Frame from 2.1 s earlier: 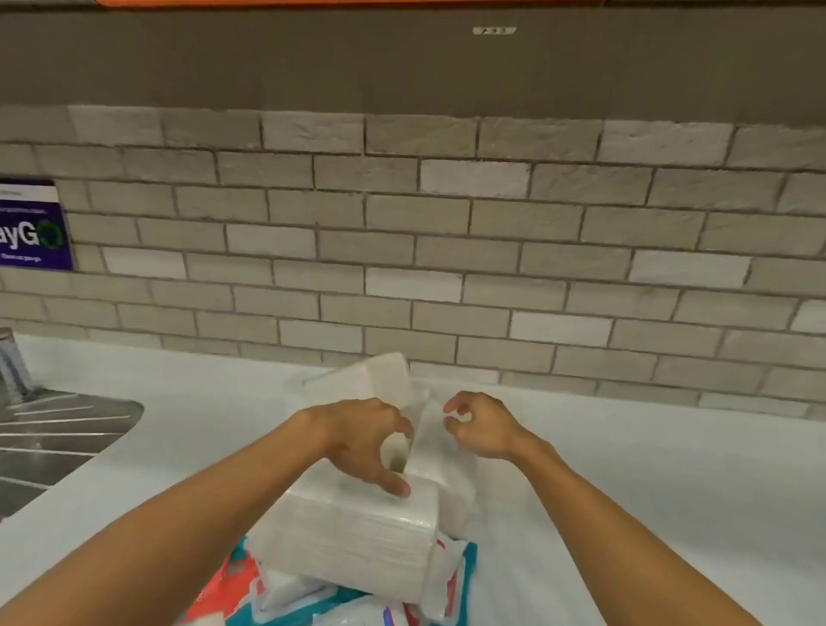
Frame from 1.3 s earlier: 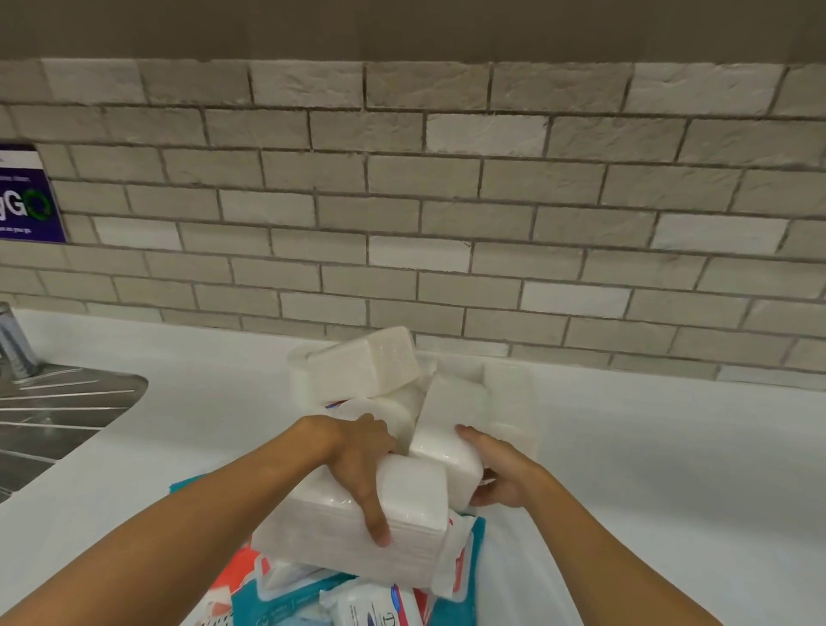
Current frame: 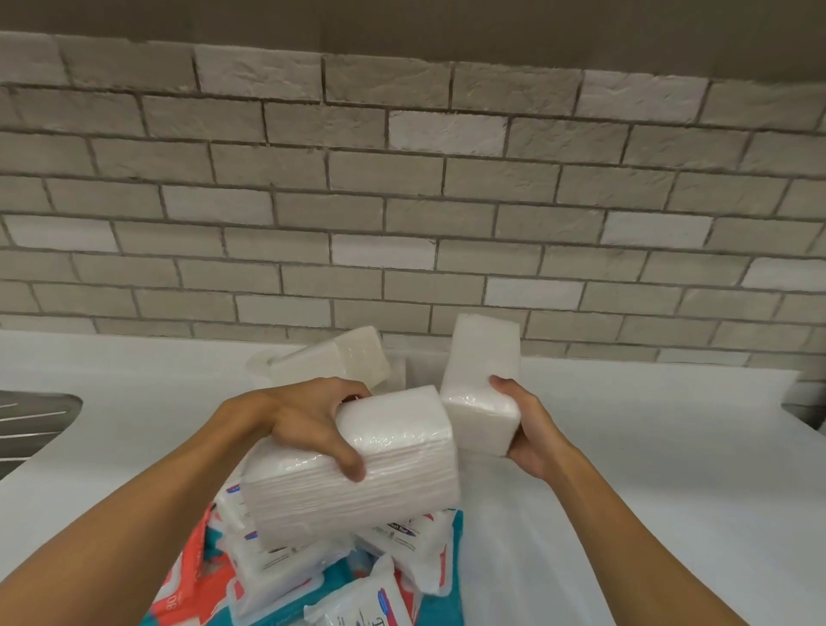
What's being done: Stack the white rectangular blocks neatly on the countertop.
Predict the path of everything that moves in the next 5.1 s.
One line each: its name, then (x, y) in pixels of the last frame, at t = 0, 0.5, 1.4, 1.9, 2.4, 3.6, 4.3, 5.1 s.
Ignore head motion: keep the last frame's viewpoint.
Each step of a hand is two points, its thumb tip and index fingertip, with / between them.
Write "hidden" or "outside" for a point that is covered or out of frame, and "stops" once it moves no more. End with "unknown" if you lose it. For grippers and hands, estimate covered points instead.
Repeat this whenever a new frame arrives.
white wrapped rectangular tissue block: (351, 465) (450, 448) (689, 450) (745, 442) (744, 420) (729, 424) stops
white wrapped rectangular tissue block: (481, 382) (595, 423) outside outside outside (823, 418) outside outside
left hand: (362, 471)/(377, 417) (468, 448)/(458, 399) (730, 454)/(659, 415) (785, 439)/(710, 411) (780, 411)/(715, 396) (805, 415)/(798, 413) outside (750, 377)/(751, 366)
right hand: (487, 381)/(479, 388) (606, 424)/(584, 423) outside outside outside outside outside (793, 415)/(791, 404)

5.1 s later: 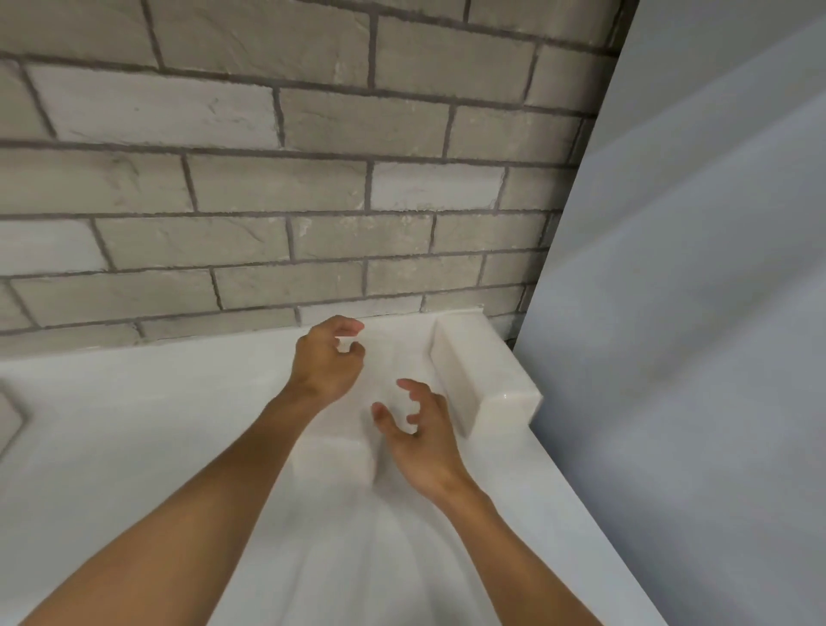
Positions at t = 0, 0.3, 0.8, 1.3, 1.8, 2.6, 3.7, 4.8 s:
white wrapped rectangular tissue block: (341, 423) (346, 401) (375, 399) (416, 391) (427, 387) (431, 383) (443, 373) (443, 373)
white wrapped rectangular tissue block: (484, 374) (484, 374) (484, 374) (470, 353) (480, 361) (483, 361) (494, 360) (494, 360)
white wrapped rectangular tissue block: outside outside outside outside outside outside outside (84, 434)
left hand: (356, 345)/(363, 328) (337, 378)/(332, 382) (356, 377)/(345, 368) (389, 371)/(372, 355) (403, 368)/(385, 352) (412, 362)/(391, 347) (88, 445)/(100, 410) outside
right hand: (373, 404)/(395, 379) (327, 429)/(379, 392) (401, 398)/(414, 385) (478, 371)/(467, 365) (508, 380)/(512, 361) (510, 373)/(513, 354) (174, 455)/(131, 458) outside

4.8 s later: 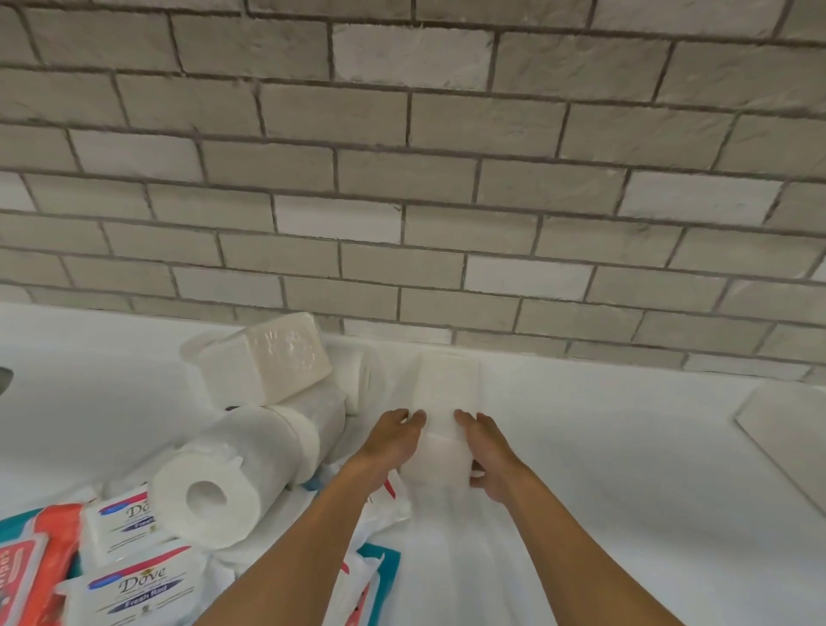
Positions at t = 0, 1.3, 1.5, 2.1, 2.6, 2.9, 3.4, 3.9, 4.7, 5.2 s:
white wrapped rectangular tissue block: (443, 416) (289, 345) (241, 362) (217, 371) (280, 350) (388, 391) (577, 425) (751, 431) (808, 414) (802, 412)
white wrapped rectangular tissue block: (262, 361) (262, 361) (262, 361) (285, 338) (393, 349) (523, 388) (790, 416) outside outside outside
left hand: (423, 408)/(411, 412) (233, 336)/(221, 314) (178, 343)/(189, 330) (162, 335)/(188, 335) (249, 322)/(269, 319) (387, 370)/(386, 352) (651, 399)/(608, 378) outside/(803, 396) outside outside
right hand: (455, 410)/(463, 415) (340, 318)/(330, 301) (291, 338)/(312, 298) (255, 361)/(285, 316) (404, 364)/(443, 314) (523, 416)/(578, 366) (771, 450)/outside outside outside outside

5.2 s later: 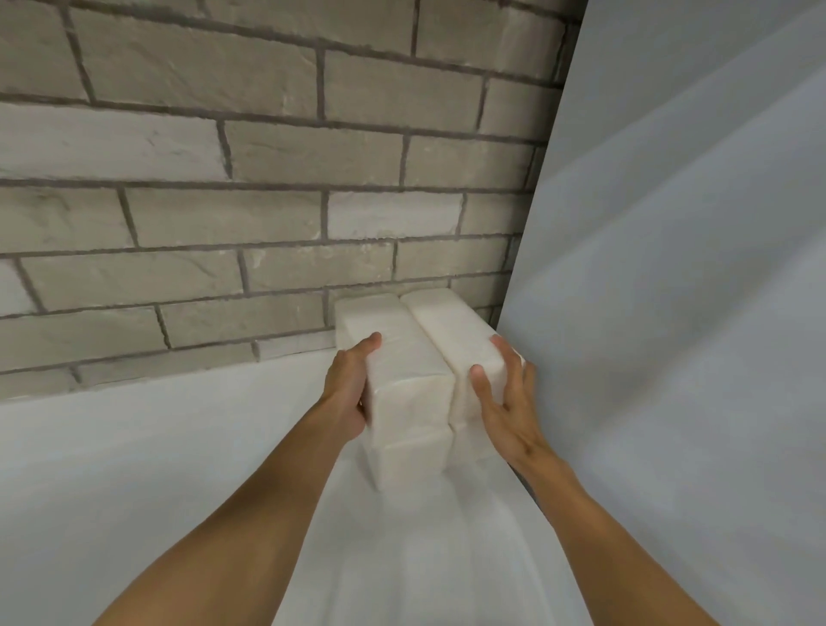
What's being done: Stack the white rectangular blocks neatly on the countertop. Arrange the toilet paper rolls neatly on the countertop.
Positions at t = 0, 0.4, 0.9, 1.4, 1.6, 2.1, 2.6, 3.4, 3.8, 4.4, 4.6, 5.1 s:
white wrapped rectangular tissue block: (394, 368) (402, 367) (403, 366) (404, 365) (406, 366) (407, 364) (402, 335) stops
left hand: (386, 340)/(387, 352) (379, 324)/(365, 342) (376, 331)/(371, 342) (436, 434)/(355, 363) (434, 435)/(356, 365) (421, 441)/(357, 373) (347, 458)/(321, 396) outside outside unknown
right hand: (473, 366)/(495, 336) (505, 351)/(500, 347) (516, 351)/(511, 347) (518, 366)/(498, 368) (519, 364)/(502, 362) (524, 379)/(520, 378) (480, 391)/(475, 372) outside outside unknown

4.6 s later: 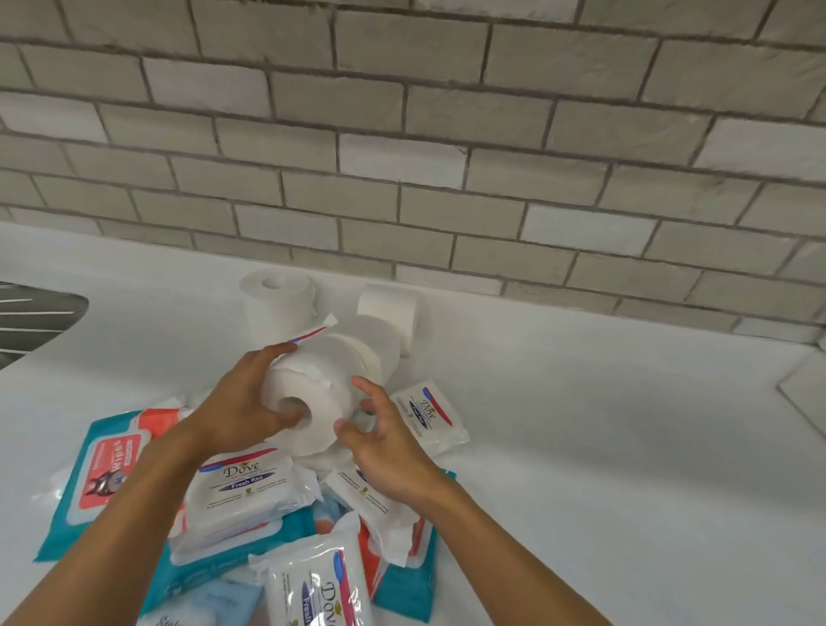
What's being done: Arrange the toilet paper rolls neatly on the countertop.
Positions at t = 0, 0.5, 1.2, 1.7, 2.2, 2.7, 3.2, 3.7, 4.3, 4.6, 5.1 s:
white toilet paper roll with loose end: (314, 394) (311, 396) (335, 419) (367, 396) (426, 380) (481, 385) (512, 400) (512, 396) (473, 361) (414, 346) (295, 360)
left hand: (304, 413)/(295, 347) (299, 406)/(299, 350) (358, 385)/(378, 353) (308, 390)/(320, 344) (433, 463)/(358, 315) (432, 387)/(431, 366) (401, 346)/(406, 343) (433, 381)/(436, 367) (481, 376)/(431, 330) (478, 380)/(377, 311) (326, 350)/(266, 326)
right hand: (333, 419)/(349, 372) (329, 415)/(340, 375) (332, 473)/(375, 360) (367, 404)/(386, 360) (422, 377)/(446, 344) (474, 384)/(500, 360) (514, 402)/(519, 376) (510, 397)/(532, 363) (502, 366)/(522, 339) (472, 381)/(467, 346) (392, 370)/(386, 339)

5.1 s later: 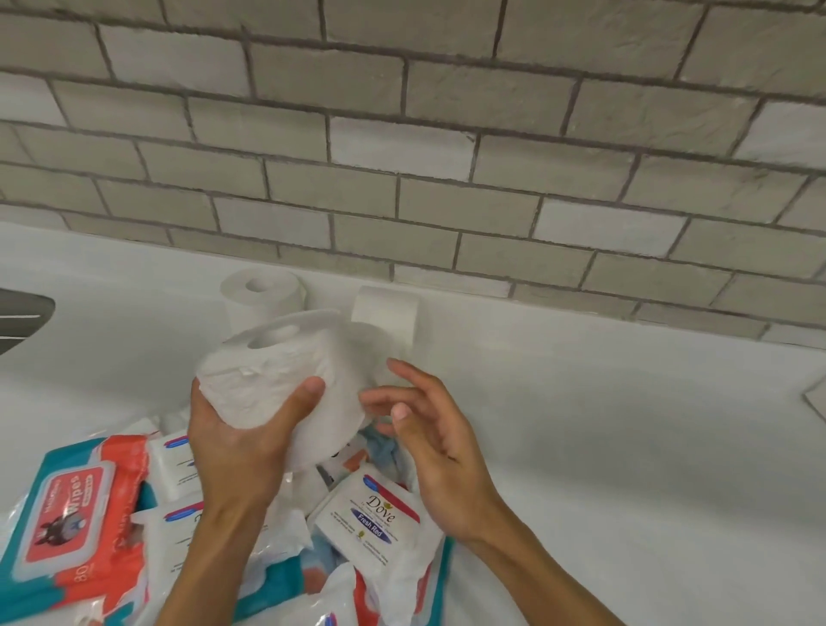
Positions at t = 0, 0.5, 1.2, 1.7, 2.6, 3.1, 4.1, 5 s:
white toilet paper roll with loose end: (277, 387) (245, 403) (254, 396) (265, 377) (633, 369) (774, 373) (758, 380) (751, 381)
white toilet paper roll: (372, 355) (352, 376) (352, 386) (394, 362) (745, 407) outside (822, 394) outside
left hand: (313, 385)/(242, 349) (278, 400)/(202, 368) (286, 386)/(216, 366) (296, 378)/(233, 349) (659, 426)/(614, 286) (808, 415)/(774, 300) (801, 398)/(725, 340) (777, 415)/(704, 361)
right hand: (392, 404)/(385, 365) (376, 414)/(350, 327) (360, 424)/(328, 346) (385, 411)/(414, 324) (700, 420)/(750, 382) (813, 404)/outside (781, 400)/outside outside

